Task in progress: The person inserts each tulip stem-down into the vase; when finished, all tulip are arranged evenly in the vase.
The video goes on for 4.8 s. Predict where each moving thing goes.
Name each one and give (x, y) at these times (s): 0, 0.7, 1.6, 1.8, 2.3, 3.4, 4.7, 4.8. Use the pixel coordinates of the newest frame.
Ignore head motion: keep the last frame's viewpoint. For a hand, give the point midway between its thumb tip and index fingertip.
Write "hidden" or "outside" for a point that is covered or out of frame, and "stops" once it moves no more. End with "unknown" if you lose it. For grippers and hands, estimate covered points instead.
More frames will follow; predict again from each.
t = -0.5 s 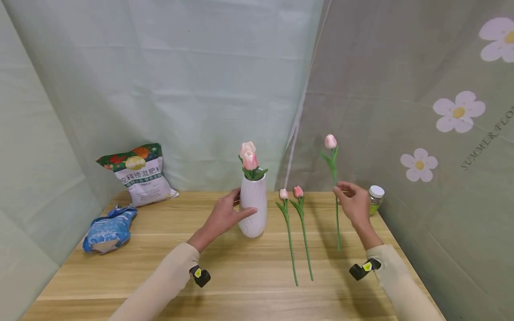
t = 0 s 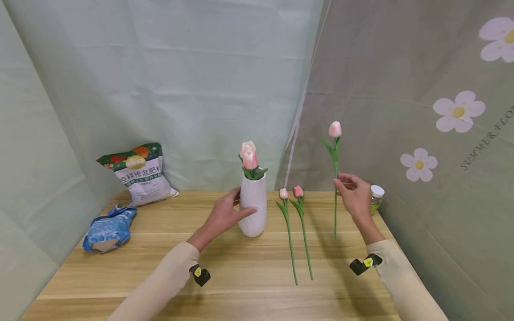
pink and white tulip: (336, 163) (338, 154) (339, 144) (338, 142) (341, 132) (319, 122) (287, 150) (285, 151)
right hand: (328, 178) (327, 168) (323, 154) (322, 151) (321, 141) (297, 133) (266, 163) (264, 164)

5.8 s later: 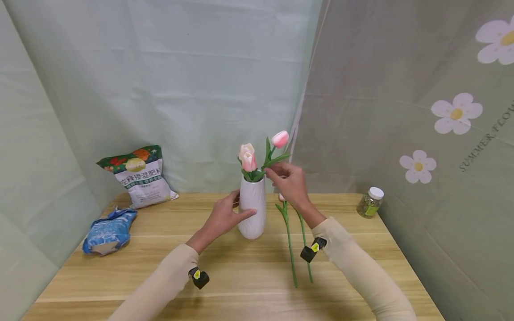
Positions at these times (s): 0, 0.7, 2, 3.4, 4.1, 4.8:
right hand: (257, 170) (253, 174) (282, 186) (296, 225) stops

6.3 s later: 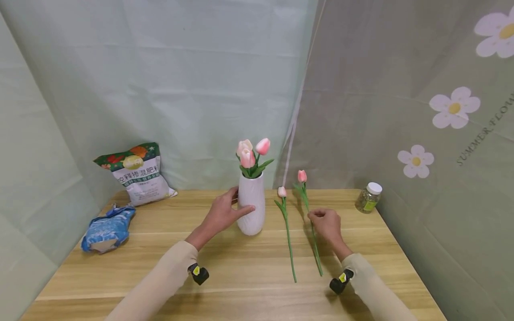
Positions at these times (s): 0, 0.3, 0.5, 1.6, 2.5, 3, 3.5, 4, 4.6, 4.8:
deeper pink tulip: (308, 210) (309, 198) (310, 193) (320, 162) (324, 152) (326, 148) (327, 141) (331, 130) (332, 123) (330, 122)
right hand: (301, 215) (303, 205) (304, 201) (310, 174) (314, 159) (313, 156) (311, 148) (312, 139) (311, 129) (308, 128)

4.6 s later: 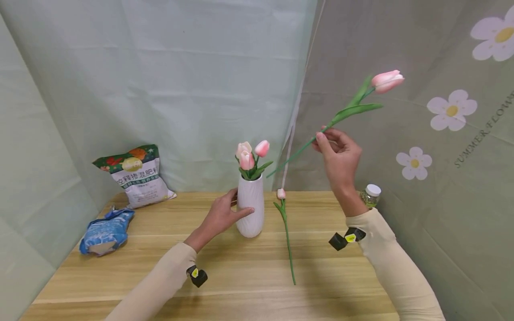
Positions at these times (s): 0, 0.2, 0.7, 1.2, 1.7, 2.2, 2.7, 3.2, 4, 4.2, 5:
deeper pink tulip: (331, 125) (328, 125) (314, 130) (299, 144) (286, 151) (274, 158) (263, 162) stops
right hand: (310, 131) (307, 131) (293, 138) (279, 152) (266, 163) (257, 170) (256, 169) (267, 175) (279, 202) (280, 210) (279, 225)

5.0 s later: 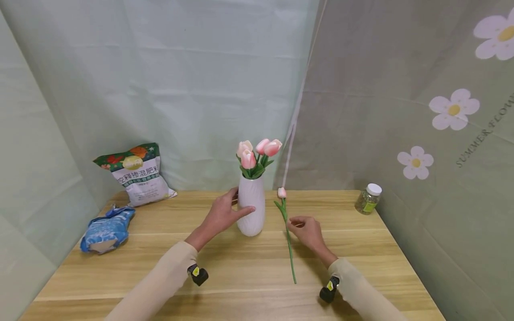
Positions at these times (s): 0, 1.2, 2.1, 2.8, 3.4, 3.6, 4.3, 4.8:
pale pink tulip: (287, 225) (287, 224) (290, 222) (298, 203) (304, 180) (305, 174) (310, 157) (312, 152)
right hand: (280, 223) (277, 227) (283, 225) (290, 208) (295, 191) (297, 185) (300, 170) (301, 164)

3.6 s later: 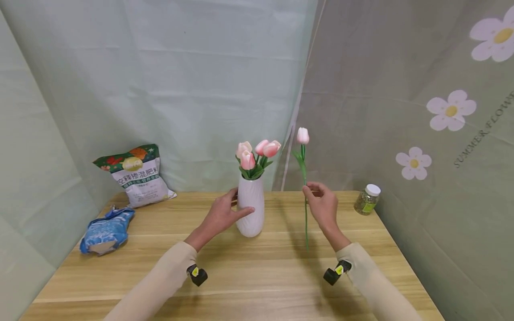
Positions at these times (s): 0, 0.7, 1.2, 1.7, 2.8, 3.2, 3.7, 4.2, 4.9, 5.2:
pale pink tulip: (304, 175) (309, 158) (311, 153) (317, 150) (334, 135) (338, 133) (331, 132) (313, 141) (290, 154) (283, 156)
right hand: (296, 186) (300, 170) (300, 165) (303, 161) (313, 146) (315, 141) (308, 139) (290, 150) (268, 166) (262, 166)

